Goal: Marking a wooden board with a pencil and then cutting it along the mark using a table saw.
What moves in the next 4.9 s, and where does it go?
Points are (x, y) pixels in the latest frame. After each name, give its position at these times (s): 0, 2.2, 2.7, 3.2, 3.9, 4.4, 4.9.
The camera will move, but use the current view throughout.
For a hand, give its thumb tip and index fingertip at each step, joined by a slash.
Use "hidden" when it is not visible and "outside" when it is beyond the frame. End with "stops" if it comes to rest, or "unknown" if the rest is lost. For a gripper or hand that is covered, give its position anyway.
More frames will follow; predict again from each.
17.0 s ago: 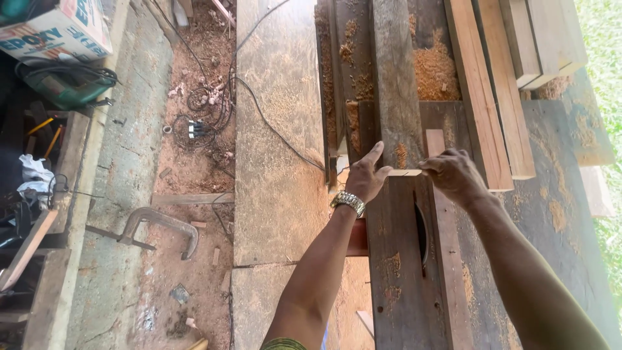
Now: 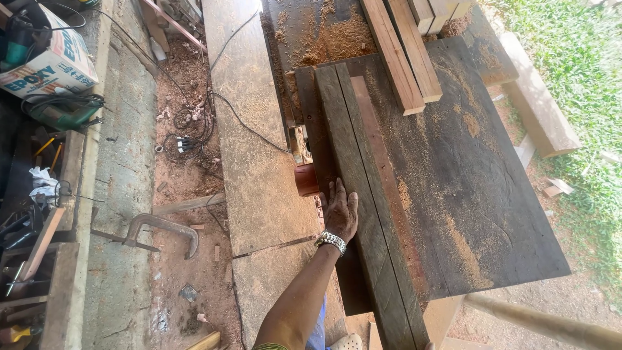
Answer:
thick weathered wooden board: (367, 199) (362, 184) (363, 183) (364, 182) (364, 170) (363, 162) (360, 158)
left hand: (354, 193)/(338, 178) (349, 170)/(333, 157) (364, 225)/(345, 208) (362, 221)/(345, 205) (362, 211)/(344, 196) (360, 204)/(343, 189) (357, 199)/(341, 185)

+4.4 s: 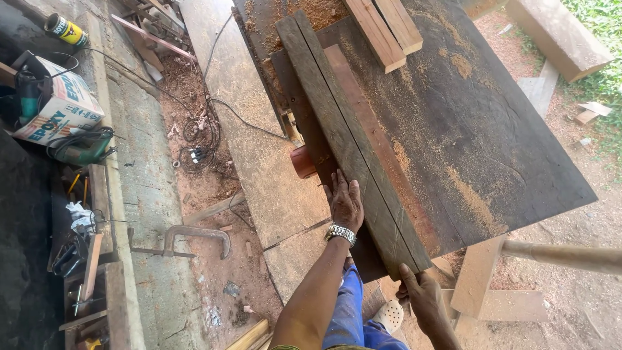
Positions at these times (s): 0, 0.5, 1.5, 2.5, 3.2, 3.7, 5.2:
thick weathered wooden board: (350, 139) (347, 136) (336, 121) (329, 111) (326, 109) (321, 106) (318, 99)
left hand: (354, 181)/(337, 170) (351, 176)/(335, 166) (342, 162)/(326, 153) (375, 242)/(351, 206) (369, 233)/(347, 201) (363, 227)/(343, 197) (352, 199)/(333, 171)
right hand: (405, 266)/(400, 283) (402, 262)/(399, 279) (411, 238)/(392, 263) (404, 219)/(386, 244) (395, 212)/(384, 237) (394, 215)/(387, 208) (381, 184)/(377, 180)

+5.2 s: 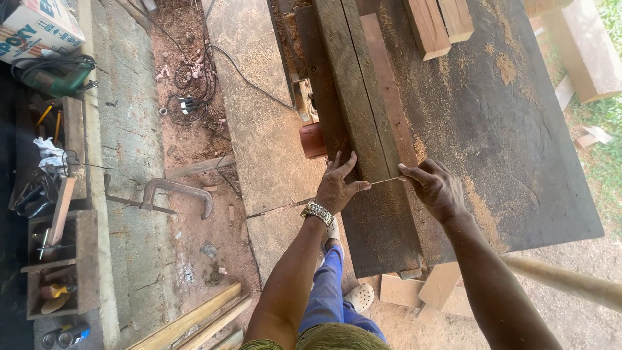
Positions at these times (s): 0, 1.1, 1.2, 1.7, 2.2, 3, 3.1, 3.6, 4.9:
thick weathered wooden board: (356, 70) (348, 50) (347, 48) (344, 39) (342, 32) outside outside outside (315, 76)
thin wooden strip: hidden hidden hidden hidden hidden outside outside outside (377, 0)
left hand: (371, 187)/(354, 153) (366, 162)/(349, 130) (365, 161)/(348, 128) (363, 152)/(346, 120) (362, 143)/(345, 111) (332, 98)/(318, 72) (326, 92)/(311, 65) (348, 78)/(307, 44) (337, 183)/(321, 152)
right hand: (405, 176)/(400, 171) (398, 151)/(394, 146) (397, 149)/(393, 144) (395, 141)/(391, 134) (393, 130)/(390, 124) (371, 57)/(371, 52) (367, 50)/(369, 44) (395, 28)/(401, 25) (437, 206)/(431, 199)

